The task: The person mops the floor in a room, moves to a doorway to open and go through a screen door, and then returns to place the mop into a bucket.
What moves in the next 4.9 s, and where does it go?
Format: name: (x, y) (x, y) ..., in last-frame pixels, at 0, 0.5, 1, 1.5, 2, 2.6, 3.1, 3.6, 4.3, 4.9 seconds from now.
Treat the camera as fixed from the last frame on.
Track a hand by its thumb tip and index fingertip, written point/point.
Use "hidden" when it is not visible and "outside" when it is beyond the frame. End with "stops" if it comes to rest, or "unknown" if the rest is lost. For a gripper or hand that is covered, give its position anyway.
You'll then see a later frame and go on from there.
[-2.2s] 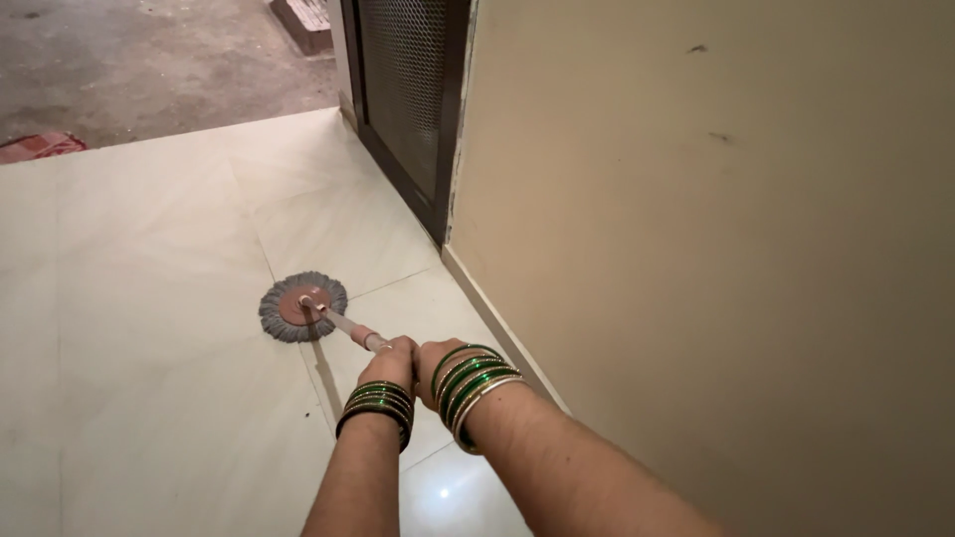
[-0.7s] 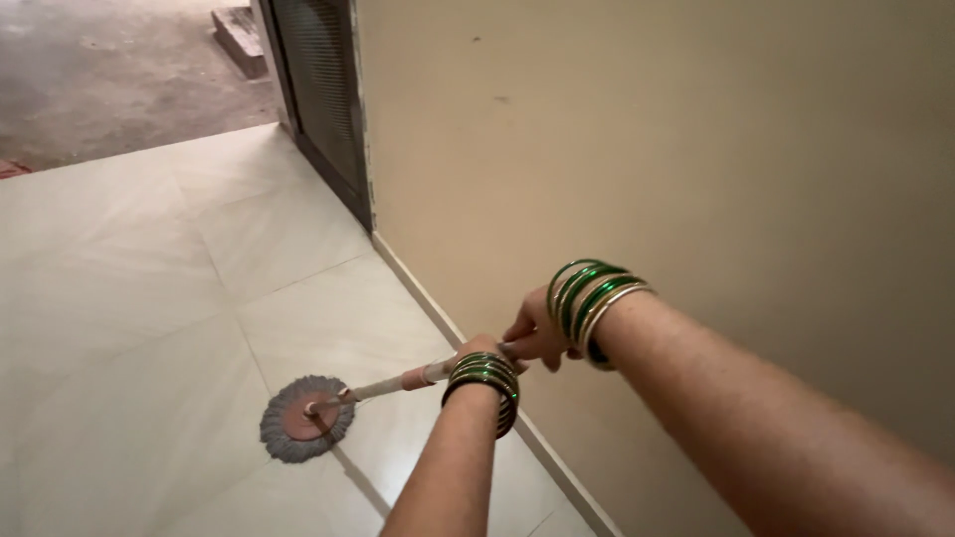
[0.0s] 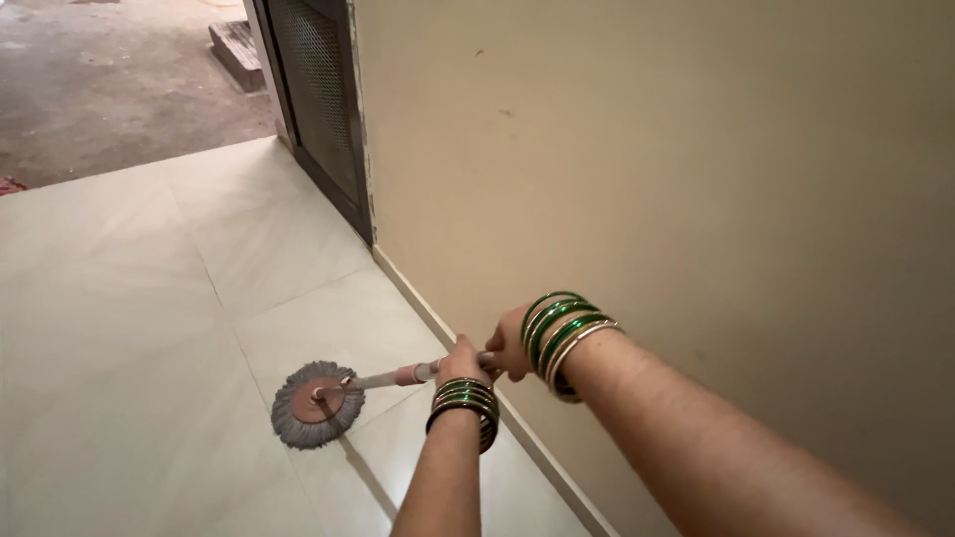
spin mop with round grey head: (327, 395) (318, 335) (293, 288) (294, 267) (340, 281) (371, 303) (395, 327) (408, 336) (404, 293) (387, 252)
left hand: (458, 336)/(480, 349) (433, 314)/(455, 328) (404, 298)/(418, 319) (395, 286)/(411, 302) (442, 304)/(457, 320) (483, 343)/(483, 349) (532, 345)/(541, 363) (530, 337)/(529, 347) (503, 314)/(499, 337) (464, 290)/(458, 318)
right hand: (483, 363)/(495, 359) (451, 330)/(465, 334) (429, 315)/(425, 317) (425, 303)/(409, 303) (458, 318)/(457, 320) (496, 346)/(489, 346) (555, 367)/(553, 362) (547, 339)/(548, 338) (544, 326)/(518, 323) (496, 311)/(478, 305)

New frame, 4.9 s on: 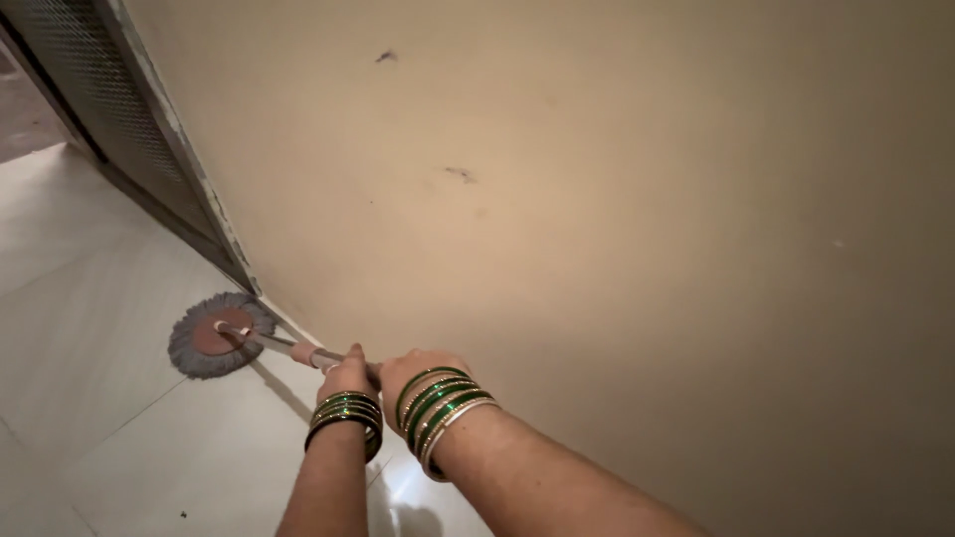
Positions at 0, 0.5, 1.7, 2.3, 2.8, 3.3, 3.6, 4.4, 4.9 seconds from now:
spin mop with round grey head: (231, 331) (246, 341) (313, 393) (319, 407) (248, 414) (62, 512) outside (252, 450) (344, 421)
left hand: (355, 344)/(356, 373) (366, 352)/(370, 381) (462, 387)/(462, 401) (449, 407)/(414, 407) (381, 411)/(351, 417) (271, 462)/(283, 470) (269, 476)/(277, 475) (424, 410)/(432, 415) (491, 399)/(494, 404)
right hand: (398, 390)/(374, 380) (407, 405)/(384, 395) (501, 425)/(488, 414) (526, 484)/(482, 448) (442, 504)/(401, 465) outside/(283, 518) (296, 533)/(285, 509) (465, 448)/(456, 441) (537, 449)/(526, 435)

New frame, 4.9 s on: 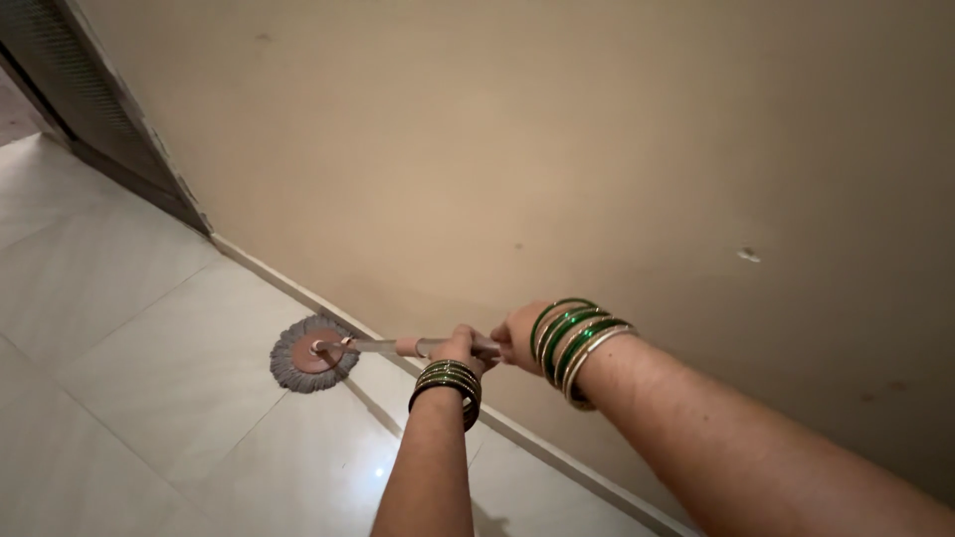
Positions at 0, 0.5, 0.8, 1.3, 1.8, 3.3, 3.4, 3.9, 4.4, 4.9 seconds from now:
spin mop with round grey head: (327, 348) (333, 360) (298, 401) (167, 515) outside outside outside outside hidden hidden
left hand: (467, 330)/(472, 337) (485, 355)/(468, 342) (453, 363)/(450, 352) (388, 413)/(363, 401) (268, 504)/(237, 498) outside outside outside outside outside
right hand: (501, 354)/(493, 347) (529, 342)/(532, 346) (524, 359)/(521, 363) (437, 401)/(430, 406) (314, 483)/(303, 495) outside outside outside outside outside

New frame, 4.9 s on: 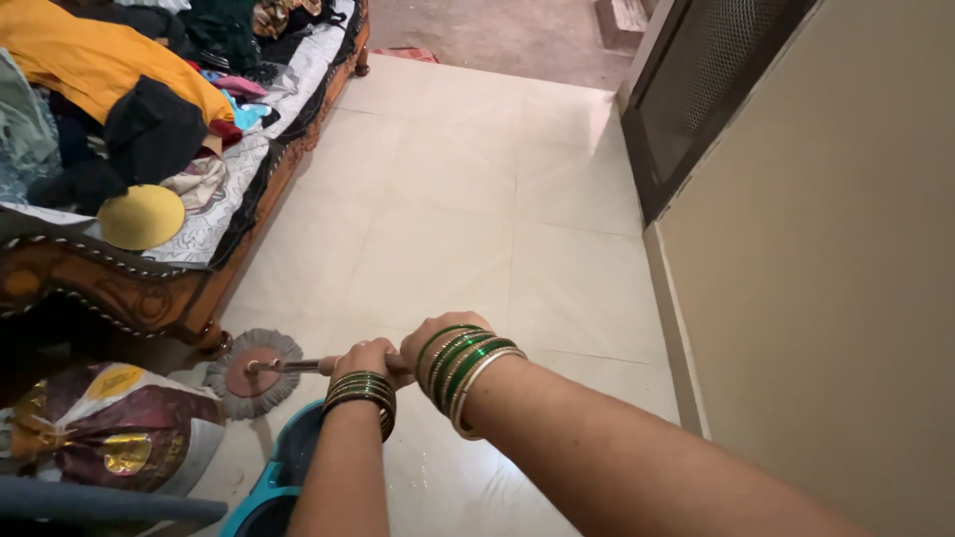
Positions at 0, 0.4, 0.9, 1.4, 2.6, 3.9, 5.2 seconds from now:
spin mop with round grey head: (263, 368) (275, 382) (257, 406) (226, 451) (275, 401) (452, 300) (452, 356)
left hand: (395, 365)/(394, 359) (389, 348)/(401, 355) (377, 353)/(384, 359) (362, 379)/(352, 385) (387, 323)/(362, 348) (546, 327)/(538, 309) (576, 358)/(545, 346)
right hand: (453, 393)/(428, 366) (414, 389)/(425, 378) (435, 389)/(425, 381) (403, 407)/(397, 385) (394, 345)/(436, 331) (579, 341)/(578, 329) (611, 384)/(585, 361)

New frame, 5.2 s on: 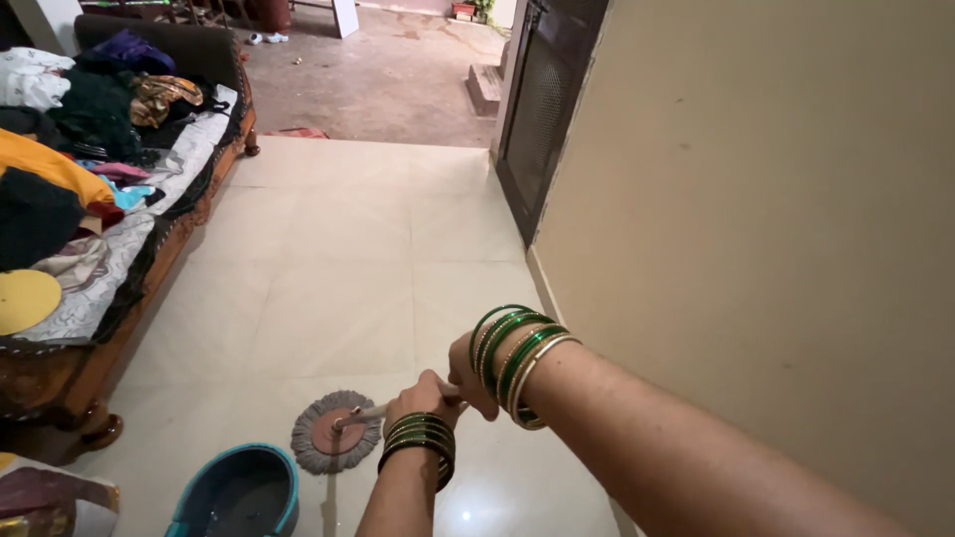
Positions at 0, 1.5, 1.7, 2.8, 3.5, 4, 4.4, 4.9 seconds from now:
spin mop with round grey head: (343, 424) (312, 376) (319, 390) (421, 375) (436, 276) (500, 260) (559, 260) (571, 267)
left hand: (470, 399)/(441, 394) (396, 379)/(402, 397) (445, 419)/(417, 392) (543, 368)/(543, 387) (512, 300)/(522, 325) (565, 301)/(567, 323) (618, 304)/(614, 326) (636, 321)/(634, 350)
right hand: (497, 416)/(475, 399) (448, 438)/(408, 417) (482, 437)/(445, 416) (565, 365)/(587, 365) (551, 302)/(548, 306) (603, 299)/(597, 301) (658, 312)/(641, 308) (667, 330)/(663, 329)

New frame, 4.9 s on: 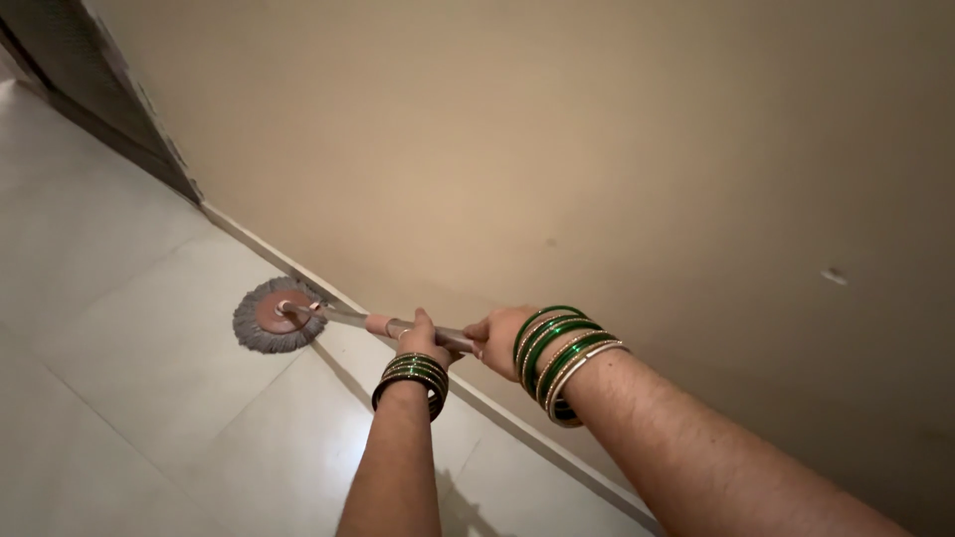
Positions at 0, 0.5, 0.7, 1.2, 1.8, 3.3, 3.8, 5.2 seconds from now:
spin mop with round grey head: (293, 309) (299, 318) (306, 325) (351, 346) (446, 409) (579, 511) (531, 478) (596, 523)
left hand: (417, 308)/(431, 330) (424, 319)/(415, 339) (428, 325)/(437, 344) (478, 339)/(472, 358) (561, 373)/(522, 356) (669, 425)/(636, 413) (612, 402)/(584, 383) (791, 453)/(742, 392)
right hand: (478, 346)/(466, 333) (479, 358)/(469, 345) (489, 364)/(479, 349) (539, 393)/(531, 376) (605, 388)/(602, 367) (788, 466)/(777, 466) (720, 422)/(704, 415) (887, 394)/(879, 415)

